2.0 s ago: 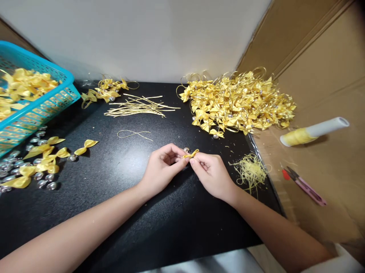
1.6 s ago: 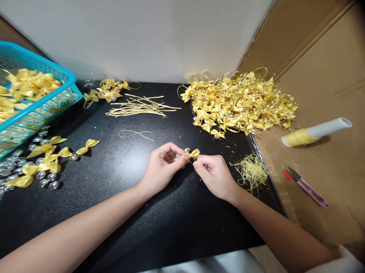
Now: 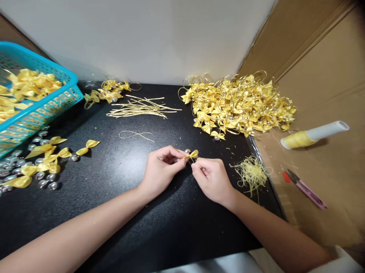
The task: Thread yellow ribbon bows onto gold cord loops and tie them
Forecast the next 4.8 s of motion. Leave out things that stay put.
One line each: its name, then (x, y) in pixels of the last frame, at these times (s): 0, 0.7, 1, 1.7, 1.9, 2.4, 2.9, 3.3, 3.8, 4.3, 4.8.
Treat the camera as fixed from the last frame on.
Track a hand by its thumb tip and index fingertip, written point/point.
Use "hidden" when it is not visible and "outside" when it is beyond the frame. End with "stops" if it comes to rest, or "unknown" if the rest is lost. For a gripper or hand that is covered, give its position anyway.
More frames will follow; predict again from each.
needle with yellow thread: (193, 162) (191, 161) (190, 160) (190, 161) (190, 161) (190, 161) (190, 162) (191, 163) (193, 166) (195, 168) (202, 140)
left hand: (191, 160)/(184, 161) (190, 160)/(184, 162) (189, 160)/(183, 159) (187, 159)/(182, 161) (188, 159)/(182, 163) (188, 159)/(182, 162) (188, 160)/(182, 163) (189, 161)/(185, 166) (189, 162)/(186, 166) (190, 163)/(190, 169) (185, 156)/(183, 162)
right hand: (195, 167)/(206, 178) (193, 165)/(206, 178) (192, 163)/(202, 175) (193, 163)/(205, 175) (193, 164)/(205, 176) (192, 164)/(204, 176) (192, 164)/(206, 176) (192, 163)/(200, 176) (194, 163)/(192, 171) (194, 157)/(192, 162) (232, 80)/(227, 97)

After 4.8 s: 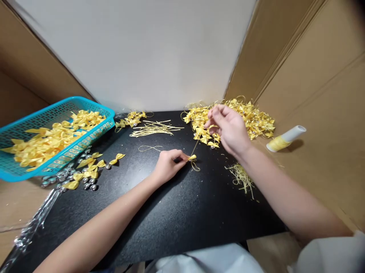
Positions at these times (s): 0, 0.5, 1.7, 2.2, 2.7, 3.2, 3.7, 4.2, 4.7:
yellow ribbon bow with bell: (192, 158) (190, 159) (188, 155) (188, 156) (194, 190) (192, 196) (190, 202) (188, 207) (188, 207)
needle with yellow thread: (197, 143) (224, 90) (197, 146) (199, 148) (201, 149) (180, 152) (181, 153) (179, 159) (177, 170)
left hand: (188, 160)/(187, 165) (188, 161)/(185, 164) (188, 155)/(187, 157) (188, 156)/(187, 159) (191, 190)/(188, 196) (181, 209)/(175, 216) (195, 209)/(191, 208) (177, 161)/(176, 154) (150, 140)/(148, 147)
right hand: (209, 108)/(209, 117) outside (195, 159)/(192, 161) (209, 150)/(205, 151) (217, 88)/(213, 88) (189, 100)/(183, 98) (172, 121)/(170, 117) (164, 119)/(165, 121) (165, 134)/(166, 138)

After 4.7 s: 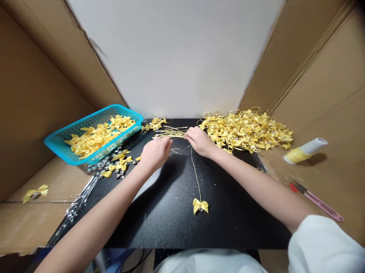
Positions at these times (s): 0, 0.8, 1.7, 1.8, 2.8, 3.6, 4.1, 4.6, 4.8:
gold cord piece: (178, 137) (205, 180) (205, 201) (205, 202) (206, 202) (205, 199) (204, 202) (202, 212) (201, 210)
left hand: (171, 142)/(168, 148) (201, 181)/(205, 179) (205, 193)/(204, 188) (205, 194)/(205, 188) (203, 196)/(206, 187) (204, 197)/(207, 189) (196, 206)/(195, 199) (200, 208)/(199, 206) (201, 207)/(201, 206)
right hand: (185, 138)/(184, 141) (209, 191)/(207, 190) (210, 195)/(214, 192) (210, 195)/(214, 193) (212, 199)/(210, 201) (211, 198)/(208, 205) (209, 201)/(208, 208) (207, 205)/(206, 212) (207, 205)/(205, 211)

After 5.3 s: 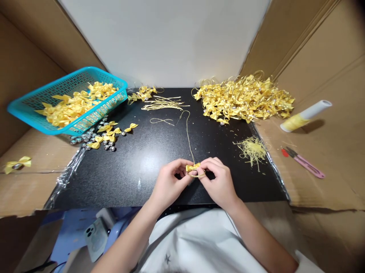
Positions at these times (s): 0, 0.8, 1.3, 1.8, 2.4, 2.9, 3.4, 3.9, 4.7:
yellow ribbon bow with bell: (193, 168) (191, 168) (189, 160) (172, 142) (174, 129) outside (210, 184) (198, 147) (189, 129)
needle with yellow thread: (188, 135) (188, 135) (189, 133) (214, 147) (216, 162) (219, 160) (201, 134) (210, 126) (205, 131)
gold cord piece: (196, 174) (191, 169) (188, 161) (167, 144) (163, 130) (203, 262) (206, 191) (195, 156) (185, 136)
left hand: (197, 173)/(194, 168) (191, 169)/(188, 170) (189, 161)/(180, 162) (176, 143)/(168, 140) (176, 132)/(171, 124) (226, 254)/(225, 229) (215, 191)/(220, 182) (202, 154)/(206, 151) (191, 137)/(194, 135)
right hand: (199, 168)/(198, 175) (197, 161)/(195, 169) (194, 160)/(194, 166) (291, 150)/(274, 156) (265, 166)/(256, 171) (218, 115)/(217, 118) (196, 79)/(194, 81) (238, 25)/(228, 25) (203, 142)/(207, 151)

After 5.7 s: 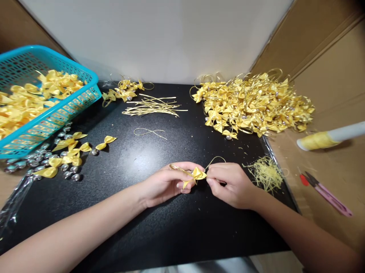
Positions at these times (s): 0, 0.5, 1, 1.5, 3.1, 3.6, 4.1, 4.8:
yellow ribbon bow with bell: (196, 175) (196, 177) (196, 175) (197, 177) (189, 164) (186, 161) (188, 164) (194, 166)
needle with yellow thread: (214, 159) (215, 159) (214, 159) (215, 158) (239, 156) (240, 153) (240, 149) (214, 156)
gold cord piece: (179, 169) (181, 171) (181, 169) (180, 166) (198, 173) (192, 163) (187, 153) (192, 154)
left hand: (194, 180)/(202, 174) (195, 182)/(204, 177) (195, 180)/(202, 173) (198, 180)/(203, 172) (195, 165)/(196, 158) (191, 164)/(194, 157) (193, 164)/(189, 153) (195, 170)/(191, 168)
right hand: (210, 177)/(218, 191) (209, 178)/(219, 191) (208, 177)/(214, 188) (209, 178)/(217, 191) (312, 142)/(304, 152) unknown

